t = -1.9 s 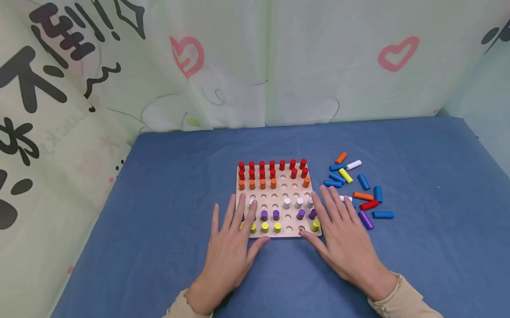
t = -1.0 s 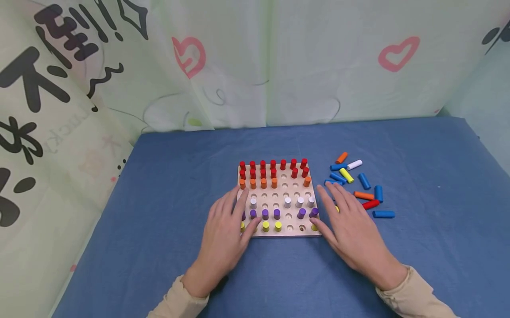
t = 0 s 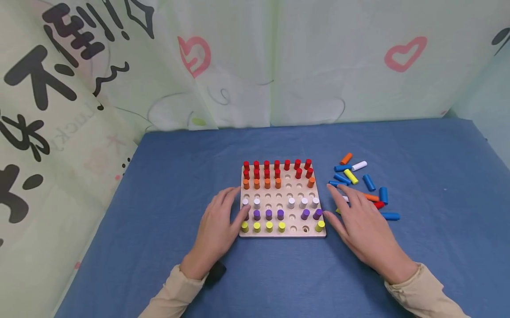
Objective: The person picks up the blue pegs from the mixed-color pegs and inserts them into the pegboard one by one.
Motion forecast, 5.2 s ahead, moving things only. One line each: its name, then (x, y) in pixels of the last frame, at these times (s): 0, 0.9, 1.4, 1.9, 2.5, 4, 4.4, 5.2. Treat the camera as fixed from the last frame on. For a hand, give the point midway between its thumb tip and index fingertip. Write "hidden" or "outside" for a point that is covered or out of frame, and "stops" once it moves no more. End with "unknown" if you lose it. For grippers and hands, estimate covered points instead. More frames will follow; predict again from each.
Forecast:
blue peg: hidden (344, 206) (344, 206) (344, 206) (345, 207) (340, 196) (335, 190) (326, 187)
right hand: (331, 201) (344, 204) (348, 207) (349, 207) (349, 208) (343, 199) (338, 193) (328, 190)

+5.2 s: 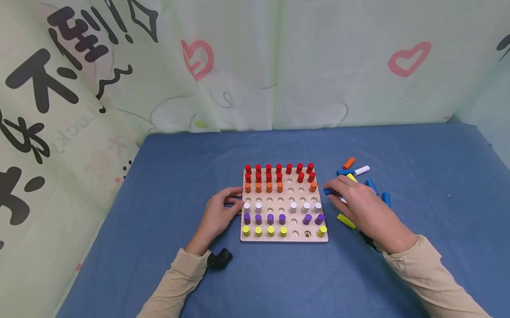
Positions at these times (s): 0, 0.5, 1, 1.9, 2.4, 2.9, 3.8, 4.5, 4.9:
blue peg: (328, 192) (320, 189) (312, 189) (296, 189) (287, 188) (276, 189) (263, 190) (254, 191) (251, 193)
right hand: (331, 195) (322, 192) (315, 192) (301, 189) (293, 188) (282, 189) (270, 189) (261, 190) (258, 191)

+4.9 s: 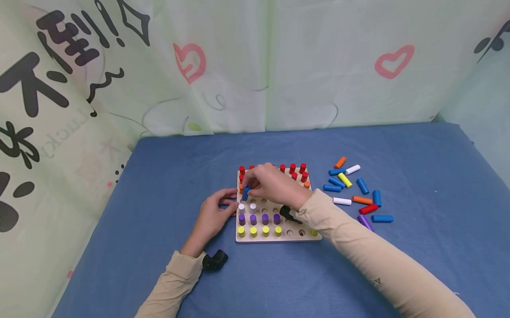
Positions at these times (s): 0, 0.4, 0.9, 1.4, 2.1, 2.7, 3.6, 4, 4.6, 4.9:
right hand: (252, 192) (250, 192) (249, 194) (249, 195) (249, 197) (254, 195) (274, 189) (288, 186) (305, 186) (311, 185)

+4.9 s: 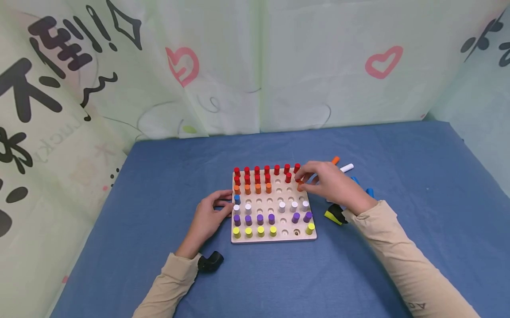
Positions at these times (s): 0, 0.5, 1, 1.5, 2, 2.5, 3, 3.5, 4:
blue peg: (325, 187) (325, 187) (325, 187) (325, 187) (323, 187) (322, 187) (322, 187) (321, 187) (317, 180)
right hand: (305, 185) (314, 184) (321, 184) (324, 186) (324, 187) (325, 187) (325, 188) (325, 186) (321, 182)

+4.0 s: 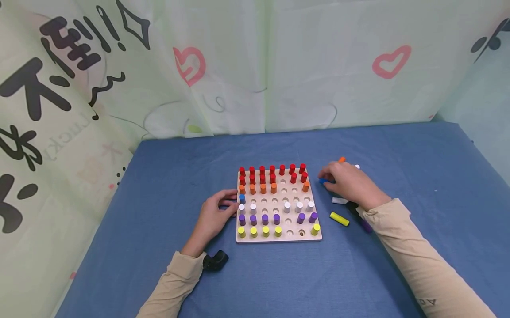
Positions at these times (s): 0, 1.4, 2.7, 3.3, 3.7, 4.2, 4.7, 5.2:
blue peg: (324, 180) (296, 173) (276, 181) (270, 184) (265, 187) (262, 189) (258, 192) (256, 195)
right hand: (326, 182) (301, 177) (281, 181) (275, 184) (271, 187) (268, 189) (265, 190) (261, 193)

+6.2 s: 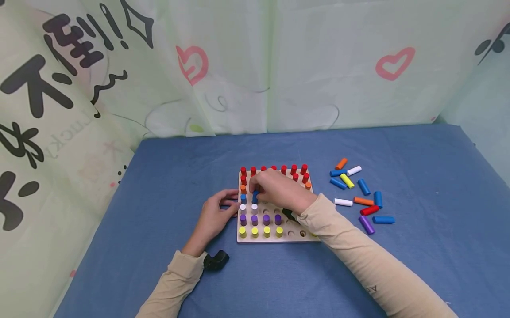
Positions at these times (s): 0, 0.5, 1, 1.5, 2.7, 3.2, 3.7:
right hand: (259, 196) (259, 198) (259, 199) (263, 196) (287, 189) (298, 185) (305, 183)

